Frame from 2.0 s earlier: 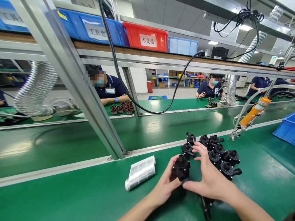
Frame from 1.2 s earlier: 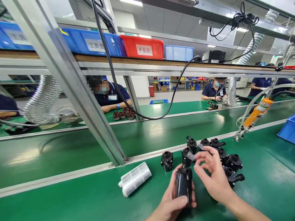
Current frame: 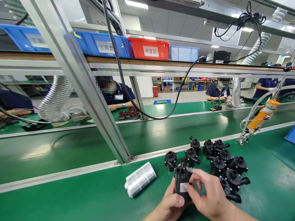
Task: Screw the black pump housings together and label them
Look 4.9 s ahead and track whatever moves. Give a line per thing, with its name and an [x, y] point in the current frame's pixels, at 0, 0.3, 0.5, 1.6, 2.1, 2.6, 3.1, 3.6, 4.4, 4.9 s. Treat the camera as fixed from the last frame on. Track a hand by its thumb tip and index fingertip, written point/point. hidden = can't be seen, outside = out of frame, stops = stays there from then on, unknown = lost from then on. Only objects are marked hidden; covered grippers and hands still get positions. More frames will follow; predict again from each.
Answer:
black pump housing: [183, 183] [188, 186] [183, 180] [167, 165] stops
black pump housing: [225, 188] [225, 188] [221, 195] [183, 180] [184, 182] [184, 183] [187, 188] [167, 184] stops
curled sheet of labels: [140, 179] [140, 179] [140, 179] [140, 179] [140, 179] [140, 179] [140, 179] [140, 187] [139, 176] [138, 175]
small silver label: [189, 169] [190, 155] [201, 156] [189, 177] [186, 187] [184, 189] hidden hidden hidden hidden
left hand: [182, 204]/[189, 179] [191, 214]/[188, 170] [189, 193]/[182, 172] [189, 201]/[191, 186] [189, 206]/[193, 188] [188, 207]/[192, 191] outside/[187, 181] [137, 186]/[141, 168] [138, 172]/[140, 174] [139, 168]/[139, 172]
right hand: [190, 184]/[194, 167] [190, 191]/[195, 156] [211, 187]/[202, 160] [193, 172]/[194, 181] [186, 182]/[190, 189] [189, 186]/[190, 185] [183, 202]/[184, 179] [183, 176]/[177, 165] [151, 167]/[151, 166] [149, 161]/[149, 163]

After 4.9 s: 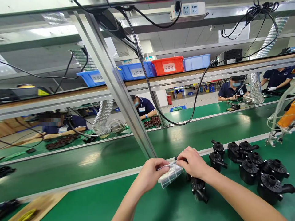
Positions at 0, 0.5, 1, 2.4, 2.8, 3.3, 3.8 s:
black pump housing: [216, 161] [216, 161] [216, 161] [218, 167] [218, 180] [217, 183] [216, 183]
small silver label: hidden hidden hidden hidden [224, 154] [222, 184] [220, 184]
left hand: [171, 168]/[170, 172] [173, 169]/[175, 164] [171, 172]/[170, 151] [235, 218]/[223, 180] [226, 186]/[225, 179] [227, 201]/[226, 184] [227, 200]/[227, 184]
right hand: [178, 162]/[178, 164] [177, 165]/[174, 145] [178, 163]/[177, 140] [220, 159]/[219, 142] [230, 160]/[233, 142] [224, 179]/[228, 152] [224, 179]/[227, 154]

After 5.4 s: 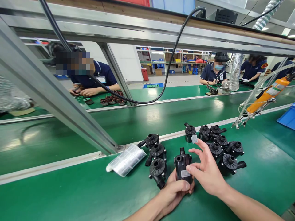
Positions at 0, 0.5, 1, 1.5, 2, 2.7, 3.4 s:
black pump housing: [183, 169] [183, 169] [183, 169] [187, 171] [170, 159] stops
black pump housing: [215, 151] [215, 151] [215, 151] [215, 151] [215, 151] [195, 177] [186, 168]
small silver label: [194, 139] [194, 139] [195, 139] hidden hidden [204, 130] [192, 146]
left hand: [188, 190]/[193, 170] [189, 189]/[194, 170] [189, 189]/[192, 172] [194, 195]/[193, 169] unknown
right hand: [188, 169]/[197, 142] [188, 168]/[197, 142] [188, 167]/[197, 142] [185, 178]/[192, 142] [187, 164]/[179, 143] [198, 154]/[206, 132] [189, 165]/[192, 148]

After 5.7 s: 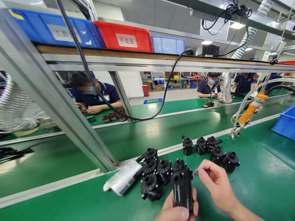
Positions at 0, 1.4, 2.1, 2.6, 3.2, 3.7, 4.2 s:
black pump housing: hidden [182, 188] [175, 213] [164, 211] stops
curled sheet of labels: [124, 177] [124, 177] [124, 177] [126, 180] [119, 182] [122, 179] [120, 175]
small silver label: [196, 173] [185, 196] hidden hidden hidden hidden hidden
right hand: [198, 172]/[196, 177] [190, 196]/[189, 194] outside/[171, 197] [184, 185]/[173, 179] [136, 166]/[133, 158] [136, 162]/[135, 161] [137, 153]/[137, 156]

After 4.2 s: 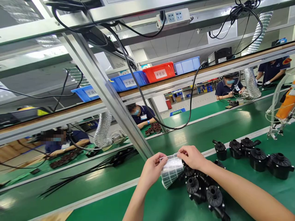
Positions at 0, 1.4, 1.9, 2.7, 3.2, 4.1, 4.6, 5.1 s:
black pump housing: [221, 151] [221, 151] [221, 151] [212, 166] [196, 160] [195, 159] [205, 158] [209, 155]
small silver label: hidden hidden hidden [202, 138] [200, 163] [197, 163] hidden hidden
small silver label: hidden hidden hidden [210, 117] [200, 127] [200, 129] hidden hidden
small silver label: hidden hidden hidden [216, 115] [208, 122] [205, 126] hidden hidden
left hand: [170, 157]/[167, 162] [174, 158]/[175, 157] [164, 159]/[161, 153] [216, 186]/[196, 147] [208, 168]/[186, 147] [206, 166]/[185, 147] [214, 177]/[197, 148] [204, 169]/[200, 150]
right hand: [178, 154]/[178, 156] [177, 158]/[175, 140] [196, 158]/[187, 153] [213, 141]/[217, 120] [204, 154]/[210, 127] [202, 158]/[206, 133] [201, 165]/[205, 132] [214, 158]/[204, 141]

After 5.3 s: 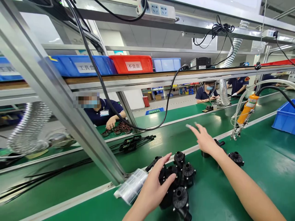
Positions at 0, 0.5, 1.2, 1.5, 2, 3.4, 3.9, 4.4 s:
black pump housing: [206, 151] [184, 158] [163, 170] [163, 170] [160, 171] [190, 157] hidden hidden
black pump housing: [217, 145] [217, 145] [217, 145] [217, 145] [217, 145] [214, 148] [177, 171] [164, 165]
small silver label: hidden hidden [169, 141] [168, 142] [168, 143] hidden [179, 129] [166, 169]
left hand: [173, 174]/[171, 155] [179, 177]/[170, 153] [153, 162]/[155, 152] [153, 162]/[155, 152] [149, 163]/[153, 153] [168, 162]/[173, 157] [169, 170]/[181, 169] [158, 163]/[171, 162]
right hand: [199, 144]/[190, 129] [185, 142]/[196, 118] [166, 166]/[171, 145] [165, 167]/[170, 145] [166, 169]/[169, 146] [211, 140]/[208, 131] [175, 152]/[180, 134] [167, 163]/[171, 170]

